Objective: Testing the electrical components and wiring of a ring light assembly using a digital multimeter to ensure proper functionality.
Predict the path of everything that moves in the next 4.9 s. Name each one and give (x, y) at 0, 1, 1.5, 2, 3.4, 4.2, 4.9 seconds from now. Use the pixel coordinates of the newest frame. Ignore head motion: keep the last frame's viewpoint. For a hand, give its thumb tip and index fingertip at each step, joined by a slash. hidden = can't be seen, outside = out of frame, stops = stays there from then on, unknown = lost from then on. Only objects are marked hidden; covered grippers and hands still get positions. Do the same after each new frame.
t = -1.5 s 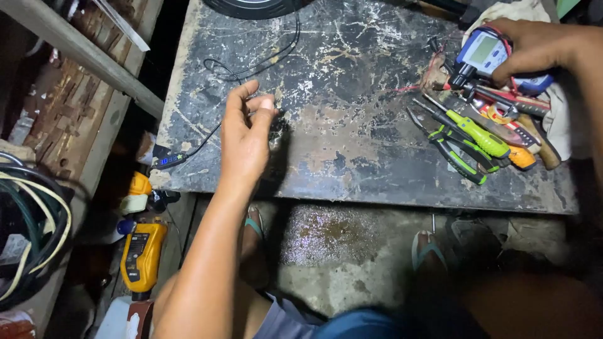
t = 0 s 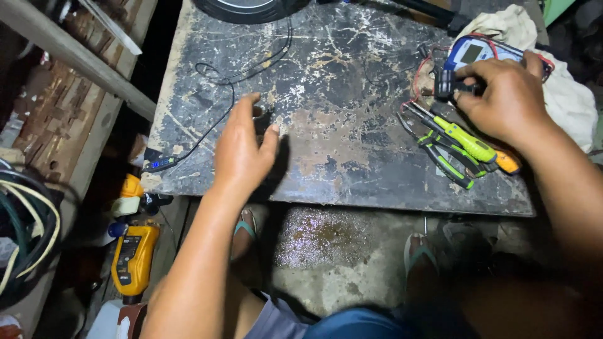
black phone clamp with ball head: (454, 85) (303, 95) (310, 108) (307, 103) (318, 106) (297, 106) (291, 107)
left hand: (272, 128)/(256, 94) (313, 111)/(303, 96) (323, 128)/(303, 87) (293, 107)/(298, 93) (326, 127)/(309, 93) (306, 123)/(293, 95) (299, 121)/(283, 88)
right hand: (459, 96)/(458, 77) (319, 100)/(312, 79) (316, 101)/(330, 87) (317, 85)/(312, 110) (338, 71)/(330, 100) (318, 95)/(311, 87) (314, 94)/(314, 89)

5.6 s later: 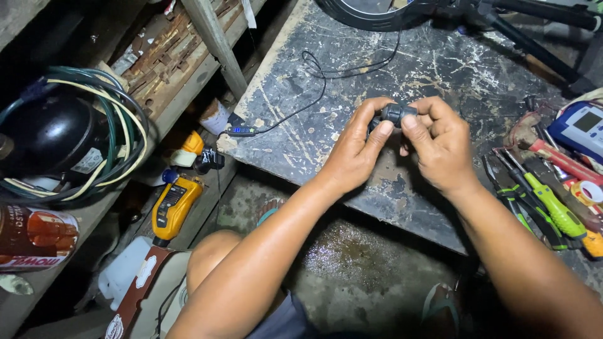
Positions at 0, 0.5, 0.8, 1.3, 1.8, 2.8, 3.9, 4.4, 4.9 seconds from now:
blue and white digital multimeter: (584, 130) (584, 130) (584, 130) (584, 130) (584, 130) (584, 130) (584, 130) outside (565, 134)
black phone clamp with ball head: (391, 116) (394, 120) (384, 121) (368, 137) (368, 137) (369, 137) (336, 109) (329, 102) (326, 108)
left hand: (389, 121)/(396, 104) (398, 132)/(402, 100) (387, 147)/(384, 101) (360, 158)/(367, 116) (352, 155)/(353, 118) (354, 155)/(350, 119) (316, 101)/(318, 90) (303, 95)/(303, 87) (307, 103)/(298, 94)
right hand: (409, 118)/(404, 115) (418, 111)/(398, 121) (422, 117)/(412, 98) (388, 150)/(388, 132) (399, 153)/(406, 136) (390, 152)/(393, 134) outside (599, 156)/outside unknown

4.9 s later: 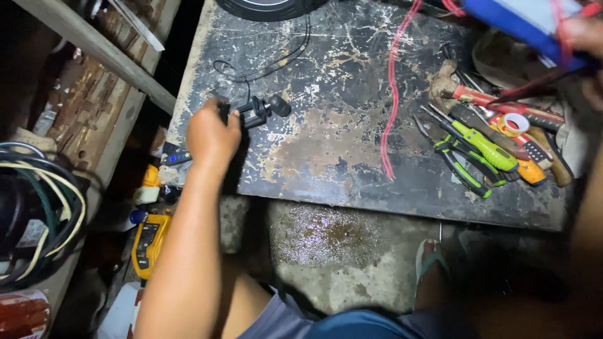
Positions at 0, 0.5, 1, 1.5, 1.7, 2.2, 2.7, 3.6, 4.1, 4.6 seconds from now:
blue and white digital multimeter: (449, 88) (341, 121) (319, 140) (306, 104) (291, 111) (281, 117) (321, 148) (326, 137) stops
black phone clamp with ball head: (256, 112) (245, 118) stops
inline ring light controller on black cable: (177, 157) (177, 157) (177, 157) (177, 157) (177, 157) (177, 157) (177, 157) (177, 157) (179, 157) (187, 105)
red and black multimeter test probes: hidden hidden hidden hidden (358, 177) (357, 157) (416, 142) stops
left hand: (235, 112)/(225, 105) (322, 134)/(306, 81) (311, 162)/(301, 89) (295, 110)/(293, 94) (291, 96)/(292, 91) (264, 94)/(277, 86) (314, 122)/(306, 113) (311, 134)/(306, 116) (172, 167)/(178, 156) (198, 104)/(184, 98)

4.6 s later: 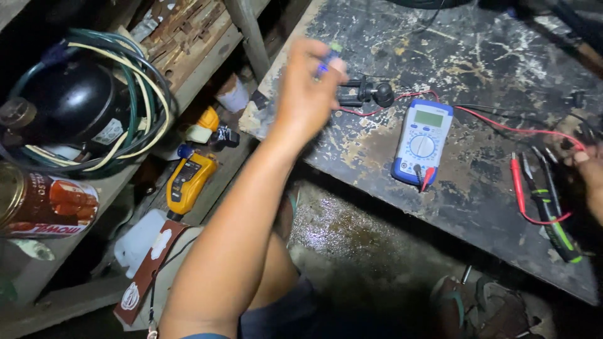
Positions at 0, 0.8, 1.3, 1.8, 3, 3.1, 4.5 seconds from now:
inline ring light controller on black cable: (327, 61) (445, 69) (456, 96) (495, 155) (455, 136) (453, 132) (452, 141)
red and black multimeter test probes: (517, 183) (565, 162) (598, 148) outside (487, 160) stops
left hand: (340, 65)/(326, 54) (455, 71)/(455, 57) (453, 99)/(453, 90) (471, 174)/(491, 132) (433, 148)/(452, 130) (435, 144)/(455, 126) (430, 151)/(461, 135)
right hand: (578, 155)/(575, 164) (532, 187)/(532, 168) outside outside (477, 137)/(472, 134) (476, 138)/(471, 135) (481, 151)/(467, 143)

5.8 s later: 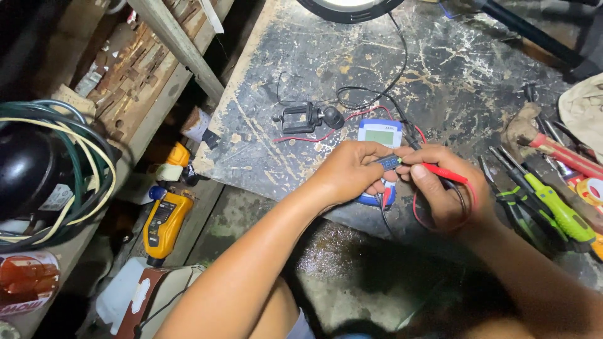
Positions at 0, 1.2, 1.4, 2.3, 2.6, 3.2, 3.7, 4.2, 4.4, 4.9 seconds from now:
inline ring light controller on black cable: (388, 163) (386, 164) (385, 165) (384, 167) (388, 169) (392, 170) (394, 157) (374, 133) (338, 123) (346, 126)
red and black multimeter test probes: (441, 172) (432, 177) (431, 178) (429, 182) (441, 186) (448, 189) (456, 183) (462, 165) (486, 154) (460, 165)
left hand: (380, 167)/(398, 156) (381, 167)/(401, 155) (380, 168)/(398, 158) (376, 171)/(395, 155) (382, 172)/(397, 158) (389, 172)/(405, 160) (388, 165)/(404, 147) (367, 142)/(374, 116) (334, 133)/(339, 111) (340, 133)/(345, 113)
right hand: (419, 170)/(405, 163) (409, 172)/(400, 166) (408, 172)/(398, 167) (408, 173)/(398, 168) (417, 178)/(407, 172) (425, 182)/(416, 176) (437, 174)/(427, 161) (450, 157)/(440, 149) (469, 152)/(463, 140) (444, 162)/(435, 155)

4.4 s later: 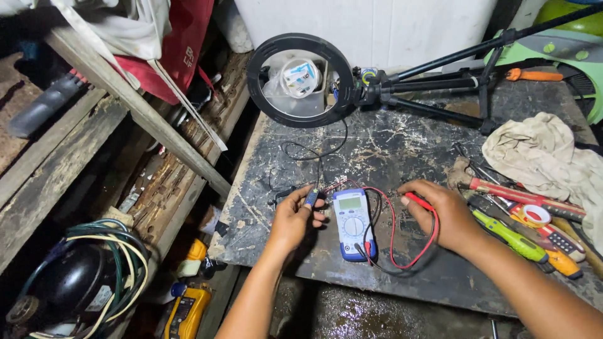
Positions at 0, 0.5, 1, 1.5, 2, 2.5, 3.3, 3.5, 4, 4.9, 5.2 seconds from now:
inline ring light controller on black cable: (311, 198) (316, 199) (319, 200) (317, 197) (290, 194) hidden hidden hidden (278, 213) stops
red and black multimeter test probes: (418, 201) (403, 212) (389, 219) (386, 212) (385, 203) (393, 195) (365, 221) (362, 221) (363, 223) (377, 207) (376, 207)
left hand: (309, 205)/(312, 189) (313, 205)/(316, 190) (316, 207)/(319, 193) (313, 202)/(316, 189) (294, 204)/(290, 187) (296, 212)/(287, 186) (286, 215)/(283, 189) (289, 216)/(282, 189) (331, 227)/(328, 214) (349, 230)/(351, 215) (352, 230)/(348, 218)
right hand: (406, 201)/(399, 194) (392, 212)/(384, 208) (368, 210)/(357, 208) (370, 203)/(360, 199) (370, 197)/(361, 192) (375, 193)/(366, 190) (353, 224)/(347, 221) (350, 227)/(343, 220) (349, 231)/(342, 220) (363, 230)/(358, 198) (363, 229)/(357, 199)

